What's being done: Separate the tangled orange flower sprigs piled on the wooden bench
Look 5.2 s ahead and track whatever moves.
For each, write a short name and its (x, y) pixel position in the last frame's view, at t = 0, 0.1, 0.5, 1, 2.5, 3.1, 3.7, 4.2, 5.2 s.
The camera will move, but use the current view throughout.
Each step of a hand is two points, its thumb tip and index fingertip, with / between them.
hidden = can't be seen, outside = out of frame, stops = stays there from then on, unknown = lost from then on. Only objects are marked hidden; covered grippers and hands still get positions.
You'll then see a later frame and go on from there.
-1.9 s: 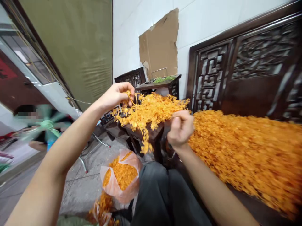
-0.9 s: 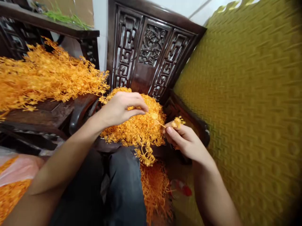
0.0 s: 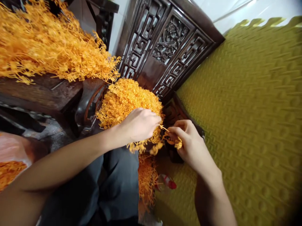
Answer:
orange flower sprig: (158, 137) (162, 146) (165, 135) (159, 145) (155, 155) (165, 155) (163, 161) (142, 123) (132, 113)
left hand: (159, 123)/(156, 125) (157, 124)/(155, 126) (158, 124)/(157, 124) (161, 128)/(156, 129) (165, 109)/(164, 108) (158, 123)/(163, 100) (155, 165)/(156, 141) (135, 125)/(122, 133) (138, 123)/(134, 131)
right hand: (172, 135)/(168, 131) (173, 141)/(168, 139) (205, 127)/(171, 149) (164, 142)/(164, 140) (151, 144)/(148, 147) (160, 136)/(162, 146) (149, 157)/(151, 162) unknown

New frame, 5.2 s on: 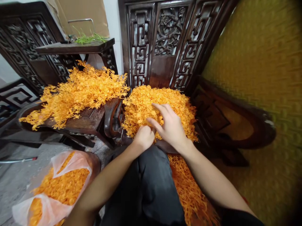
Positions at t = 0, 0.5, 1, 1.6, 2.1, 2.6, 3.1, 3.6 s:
orange flower sprig: (149, 118) (146, 112) (142, 110) (143, 109) (144, 114) (141, 113) (143, 111) (139, 109)
left hand: (156, 127)/(155, 135) (153, 120)/(150, 128) (150, 120)/(146, 132) (149, 120)/(145, 131) (153, 128)/(149, 138) (155, 122)/(149, 132) (147, 116)/(142, 126) (144, 117)/(143, 126)
right hand: (150, 118)/(153, 103) (149, 104)/(153, 111) (156, 92)/(157, 93) (150, 95)/(149, 89) (158, 97)/(155, 96) (142, 114)/(138, 108) (161, 81)/(161, 81) (144, 104)/(144, 107)

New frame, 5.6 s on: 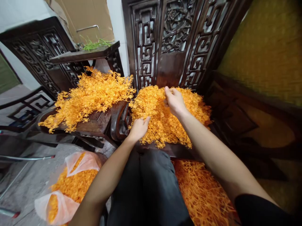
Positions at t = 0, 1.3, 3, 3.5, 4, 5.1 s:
orange flower sprig: (150, 108) (160, 99) (158, 97) (159, 98) (155, 97) (153, 102)
left hand: (149, 117)/(146, 129) (170, 102)/(164, 112) (166, 104)/(160, 108) (162, 108)/(156, 113) (167, 103)/(159, 107) (152, 103)/(155, 111)
right hand: (164, 84)/(165, 94) (168, 85)/(168, 96) (171, 95)/(171, 90) (174, 89)/(175, 94) (162, 108)/(159, 105) (186, 83)/(184, 87)

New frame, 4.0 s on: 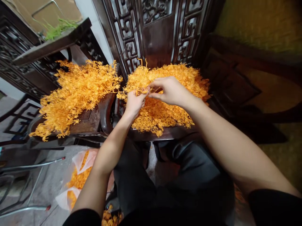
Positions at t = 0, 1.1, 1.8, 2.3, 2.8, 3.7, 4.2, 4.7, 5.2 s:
orange flower sprig: (141, 83) (140, 89) (145, 99) (153, 93) (159, 93) (151, 94) (145, 93) (145, 96) (154, 103)
left hand: (154, 86)/(147, 93) (139, 90)/(145, 98) (143, 94)/(146, 96) (151, 92)/(152, 97) (153, 98)/(154, 100) (154, 92)/(154, 102) (150, 99)/(152, 107) (149, 98)/(146, 112) (144, 107)/(146, 109)
right hand: (151, 94)/(148, 90) (173, 58)/(172, 62) (146, 106)/(155, 112) (169, 73)/(164, 83) (186, 61)/(186, 75) (186, 53)/(183, 66) (153, 88)/(151, 82) (156, 83)/(157, 87) unknown

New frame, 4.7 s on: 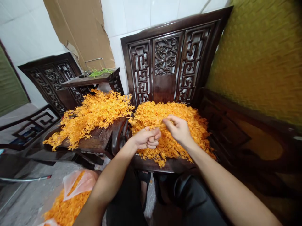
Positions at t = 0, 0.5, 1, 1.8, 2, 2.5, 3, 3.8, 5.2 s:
orange flower sprig: (156, 126) (160, 131) (155, 133) (165, 132) (163, 140) (165, 141) (167, 144) (169, 134) (162, 129)
left hand: (160, 129)/(155, 139) (152, 133)/(153, 136) (147, 133)/(149, 132) (160, 136)/(156, 141) (151, 139)/(151, 142) (154, 145)/(150, 147) (158, 148)/(153, 152) (167, 141)/(163, 150) (160, 135)/(166, 133)

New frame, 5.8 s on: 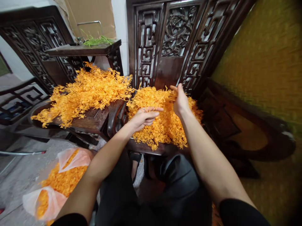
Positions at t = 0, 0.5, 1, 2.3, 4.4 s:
orange flower sprig: (156, 104) (187, 114) (243, 196) hidden hidden
left hand: (160, 115)/(163, 112) (173, 134)/(176, 119) (178, 164)/(183, 152) (160, 165)/(163, 156) (76, 107)/(63, 88)
right hand: (179, 84)/(170, 87) (172, 125)/(171, 111) (228, 187)/(235, 183) (166, 185)/(178, 171) (62, 82)/(71, 93)

